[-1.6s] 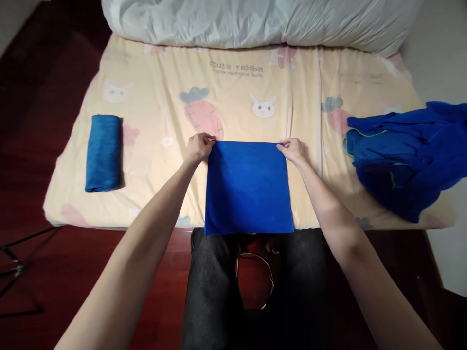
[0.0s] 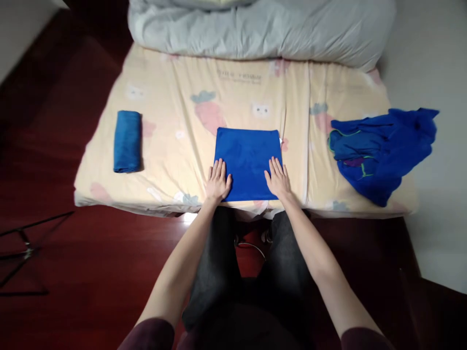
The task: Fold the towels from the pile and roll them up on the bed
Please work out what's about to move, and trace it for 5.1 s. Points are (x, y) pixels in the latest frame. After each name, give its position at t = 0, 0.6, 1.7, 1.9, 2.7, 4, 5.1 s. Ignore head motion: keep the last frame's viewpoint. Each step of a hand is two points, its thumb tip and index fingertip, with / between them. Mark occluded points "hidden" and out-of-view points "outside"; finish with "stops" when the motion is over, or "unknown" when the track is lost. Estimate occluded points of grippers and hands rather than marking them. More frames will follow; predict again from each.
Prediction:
royal blue towel: (248, 164) (250, 169) (249, 169) (248, 174) stops
left hand: (230, 176)/(226, 162) (218, 210)/(217, 195) (214, 203)/(220, 197) (213, 205)/(219, 198) (210, 202)/(217, 195) (213, 196)/(214, 195) (222, 204)/(222, 193)
right hand: (265, 172)/(268, 159) (287, 203)/(286, 192) (284, 205)/(280, 198) (283, 206)/(278, 200) (285, 201)/(279, 197) (284, 196)/(284, 202) (282, 199)/(277, 195)

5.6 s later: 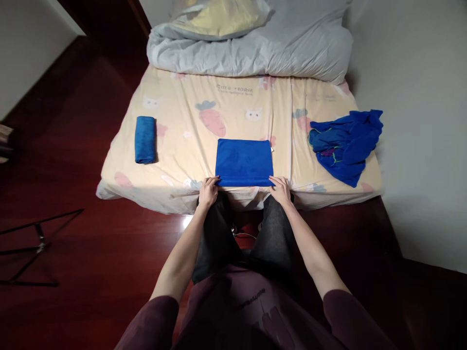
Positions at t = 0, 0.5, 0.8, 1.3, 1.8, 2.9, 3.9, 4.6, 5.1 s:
royal blue towel: (244, 163) (244, 163) (244, 166) (244, 166) (243, 168) (243, 168) (243, 169) stops

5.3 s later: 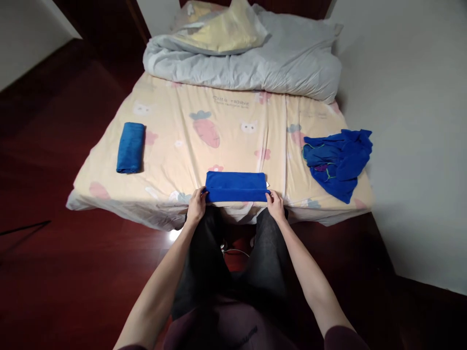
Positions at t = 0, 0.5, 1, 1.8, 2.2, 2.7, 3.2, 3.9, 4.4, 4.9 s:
left hand: (206, 193)/(207, 187) (205, 194)/(207, 187) (209, 197)/(214, 194) (206, 201)/(215, 188) (203, 201)/(209, 191) (209, 195)/(208, 188) (206, 194)/(206, 195) (205, 190)/(206, 191) (205, 193)/(202, 192) (235, 201)/(235, 202)

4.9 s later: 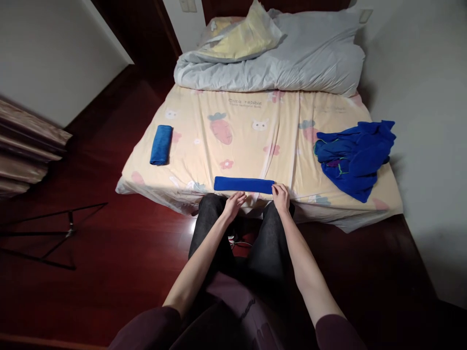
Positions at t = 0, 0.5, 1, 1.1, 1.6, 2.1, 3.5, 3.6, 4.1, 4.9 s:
royal blue towel: (244, 185) (245, 182) (240, 181) (234, 179) (208, 161) (147, 137) (153, 130) (153, 131) (162, 140) (162, 140)
left hand: (241, 192)/(242, 193) (224, 175)/(228, 179) (220, 175)/(214, 170) (224, 175)/(217, 166) (216, 181)/(206, 160) (180, 169)/(171, 163) (179, 159)/(172, 155) (179, 159)/(172, 155) (181, 190)/(170, 179) (231, 218)/(221, 202)
right hand: (274, 186)/(270, 186) (274, 186)/(270, 186) (262, 189)/(267, 177) (246, 190)/(253, 169) (196, 165)/(206, 156) (109, 134)/(131, 134) (133, 135)/(148, 127) (132, 134)/(148, 128) (157, 150)/(175, 129) (341, 182)/(351, 176)

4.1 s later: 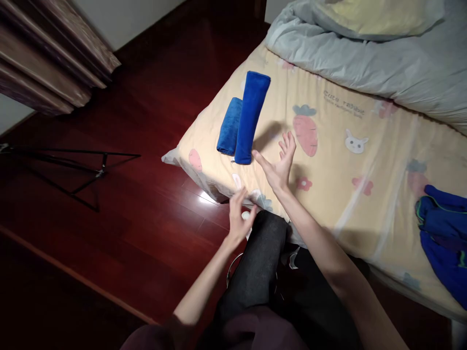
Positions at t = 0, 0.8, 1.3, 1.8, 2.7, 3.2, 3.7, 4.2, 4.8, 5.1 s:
royal blue towel: outside outside outside outside (349, 277) (319, 296) (309, 305) (328, 325) (345, 343) (331, 345)
left hand: (255, 209)/(247, 190) (296, 261)/(289, 236) (294, 253)/(287, 230) (293, 254)/(286, 231) outside/(351, 325) unknown
right hand: (256, 154)/(288, 131) outside outside unknown

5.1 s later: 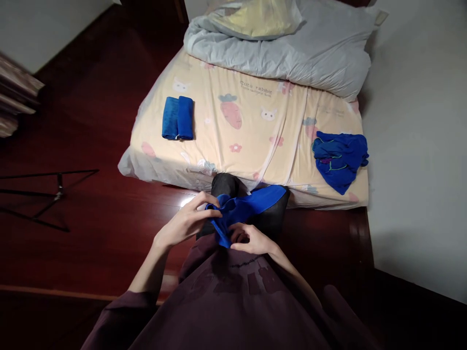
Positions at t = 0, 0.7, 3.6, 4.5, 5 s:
royal blue towel: (239, 210) (232, 209) (228, 171) (248, 193) (265, 119)
left hand: (210, 214)/(222, 218) (199, 211)/(211, 211) (89, 123)/(91, 122) (152, 144)/(151, 145) (173, 58)/(173, 65)
right hand: (230, 248)/(226, 232) (219, 228)/(218, 215) (342, 190)/(334, 187) (345, 197)/(339, 196) (353, 131)/(347, 129)

